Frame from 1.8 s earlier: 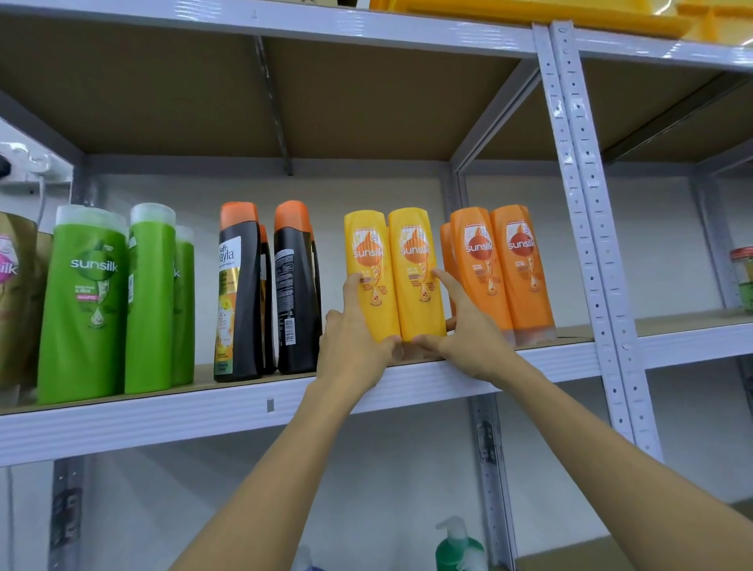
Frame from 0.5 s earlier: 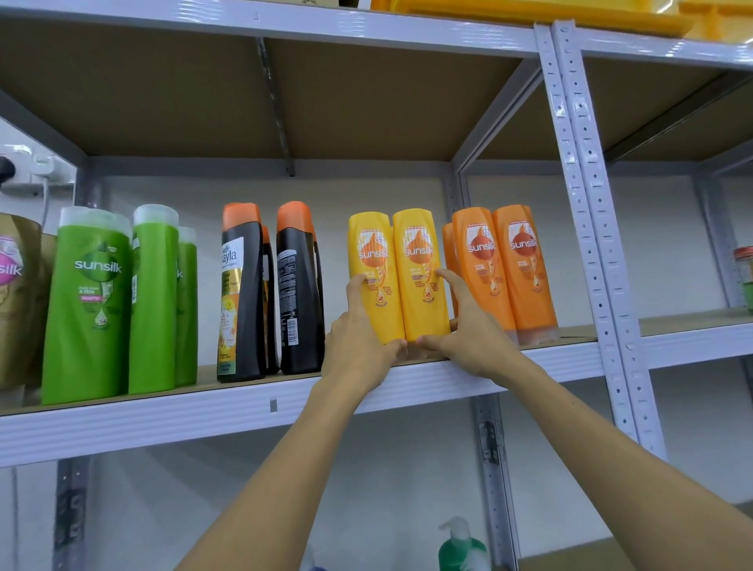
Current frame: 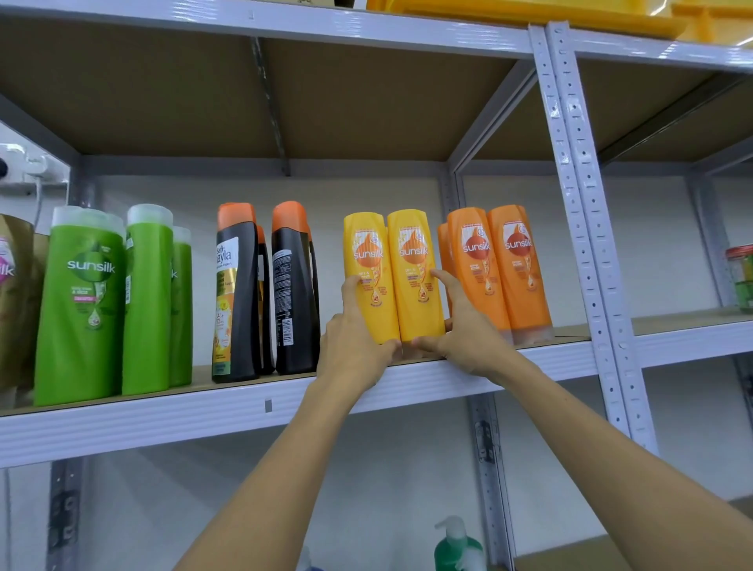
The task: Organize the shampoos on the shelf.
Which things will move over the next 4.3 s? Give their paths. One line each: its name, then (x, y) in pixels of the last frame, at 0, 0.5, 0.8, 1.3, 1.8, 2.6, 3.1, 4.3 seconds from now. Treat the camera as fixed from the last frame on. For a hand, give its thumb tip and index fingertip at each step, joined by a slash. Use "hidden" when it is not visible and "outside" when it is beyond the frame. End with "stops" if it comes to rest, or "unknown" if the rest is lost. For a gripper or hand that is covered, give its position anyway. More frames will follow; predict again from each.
left hand: (400, 339)/(357, 274) (399, 338)/(356, 275) (382, 318)/(359, 277) (255, 316)/(227, 273) (254, 325)/(225, 279) (250, 342)/(226, 284) (255, 347)/(228, 282) (255, 361)/(229, 284)
right hand: (411, 341)/(430, 271) (411, 338)/(432, 270) (414, 309)/(440, 260) (294, 312)/(323, 258) (280, 334)/(308, 271) (270, 334)/(307, 285) (278, 351)/(307, 279) (283, 359)/(307, 280)

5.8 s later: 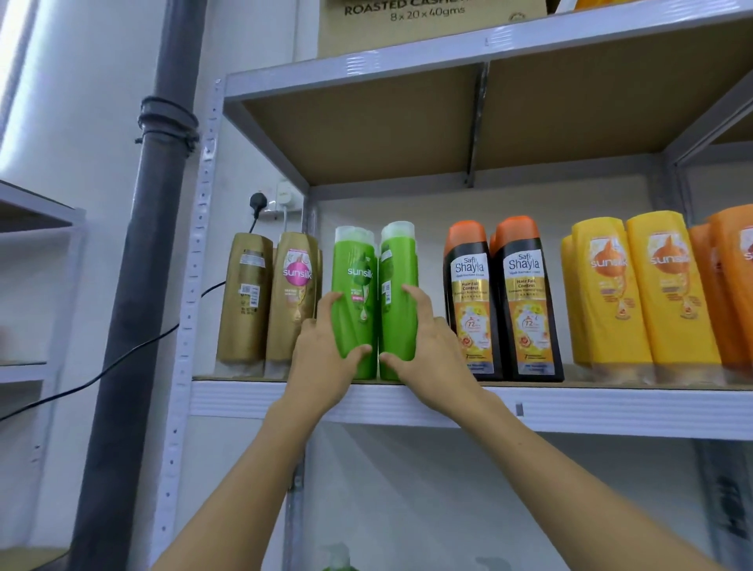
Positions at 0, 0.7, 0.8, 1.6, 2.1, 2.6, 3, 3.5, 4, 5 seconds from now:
right hand: (381, 350)/(408, 280) (395, 340)/(415, 287) (391, 342)/(412, 285) (375, 356)/(406, 282) (382, 362)/(413, 288) (383, 365)/(409, 289) stops

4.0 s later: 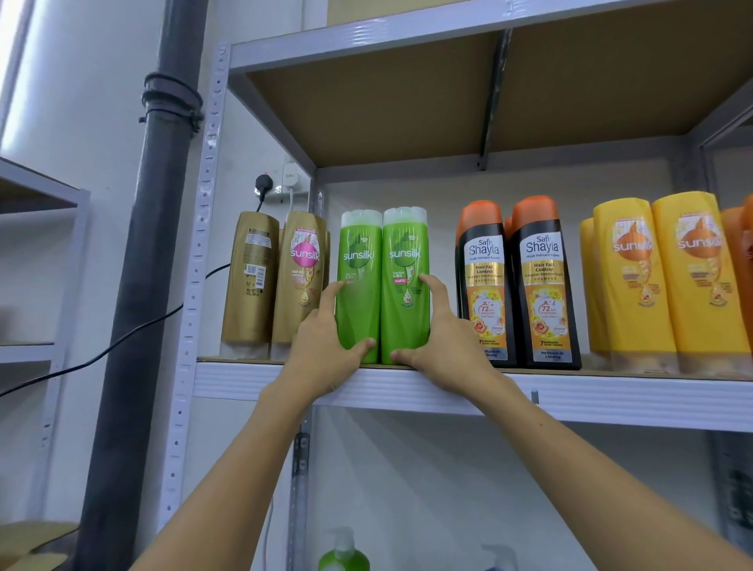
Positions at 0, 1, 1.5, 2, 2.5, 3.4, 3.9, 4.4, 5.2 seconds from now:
left hand: (373, 340)/(344, 281) (374, 339)/(345, 281) (320, 309)/(313, 286) (264, 315)/(235, 274) (262, 320)/(236, 281) (245, 317)/(243, 275) (255, 321)/(240, 278) (255, 325)/(235, 287) (256, 325)/(234, 288)
right hand: (391, 353)/(422, 273) (392, 355)/(422, 273) (383, 320)/(400, 264) (282, 333)/(302, 270) (280, 335)/(301, 271) (278, 335)/(304, 272) (277, 335)/(307, 272) (272, 337)/(308, 273) (272, 338)/(308, 275)

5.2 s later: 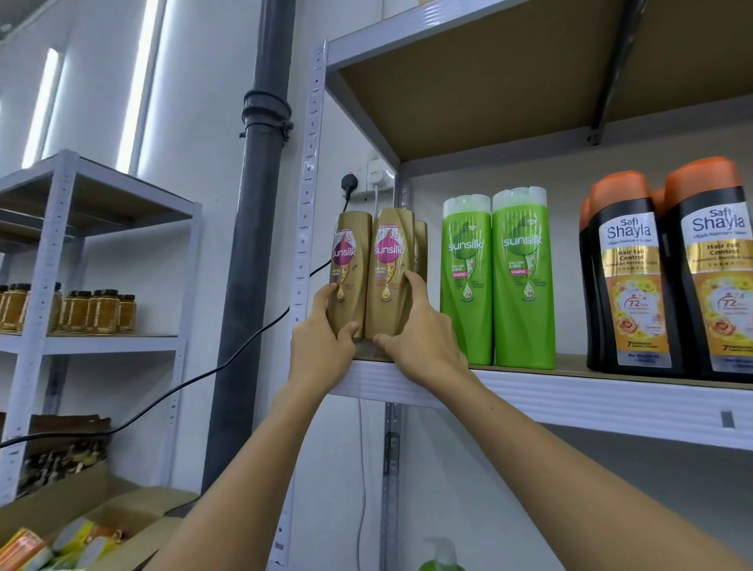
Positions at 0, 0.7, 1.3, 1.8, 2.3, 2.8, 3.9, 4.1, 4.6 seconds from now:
left hand: (358, 321)/(336, 283) (360, 318)/(335, 285) (358, 317)/(335, 283) (359, 318)/(336, 285) (356, 318)/(337, 286) (355, 346)/(359, 326) outside outside outside
right hand: (376, 334)/(410, 268) (376, 335)/(409, 270) (377, 335)/(408, 271) (378, 336)/(408, 272) (378, 336)/(410, 269) (411, 357)/(428, 309) outside outside outside

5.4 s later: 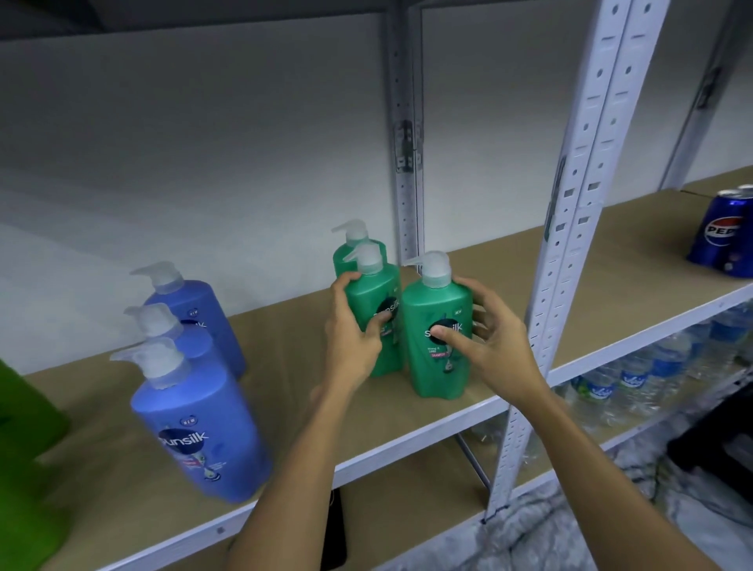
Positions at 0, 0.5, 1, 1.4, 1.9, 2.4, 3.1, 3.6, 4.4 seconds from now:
teal green pump bottle: (438, 337) (437, 339) (436, 339) (435, 340) (435, 339) (436, 337) (435, 338) (436, 335) (399, 338)
teal green pump bottle: (375, 318) (369, 347) (368, 350) (371, 351) (371, 348) (370, 347) (373, 323) (377, 312) (363, 298)
left hand: (386, 315)/(363, 276) (361, 346)/(348, 303) (367, 347)/(348, 302) (345, 285)/(346, 278) (339, 277)/(352, 276) (365, 317)/(357, 290) (376, 334)/(347, 282) (383, 321)/(352, 271) (333, 294)/(350, 279)
right hand: (435, 334)/(450, 283) (435, 332)/(452, 284) (432, 331)/(450, 283) (412, 268)/(425, 239) (407, 264)/(419, 259) (417, 300)/(444, 252) (435, 342)/(454, 283) (441, 343)/(458, 279) (403, 346)/(413, 283)

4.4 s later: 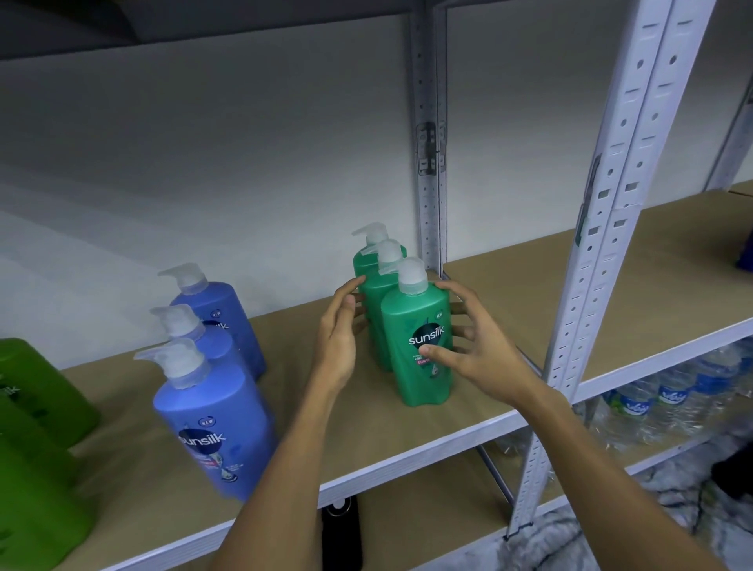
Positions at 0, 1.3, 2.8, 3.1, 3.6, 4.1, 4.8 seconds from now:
blue pump bottle: (218, 427) (218, 427) (280, 407) (285, 402) stops
blue pump bottle: (207, 350) hidden (200, 400) (206, 412) (207, 425) stops
left hand: (351, 297)/(368, 282) (185, 399)/(177, 356) (207, 388)/(171, 350) (216, 398)/(178, 358) (206, 404)/(177, 356) (165, 340)/(161, 333) (167, 342)/(161, 343)
right hand: (421, 352)/(433, 287) (333, 392)/(351, 332) (275, 403)/(282, 325) (282, 397)/(289, 319) (284, 385)/(294, 312) (246, 322)/(255, 309) (243, 322)/(255, 317)

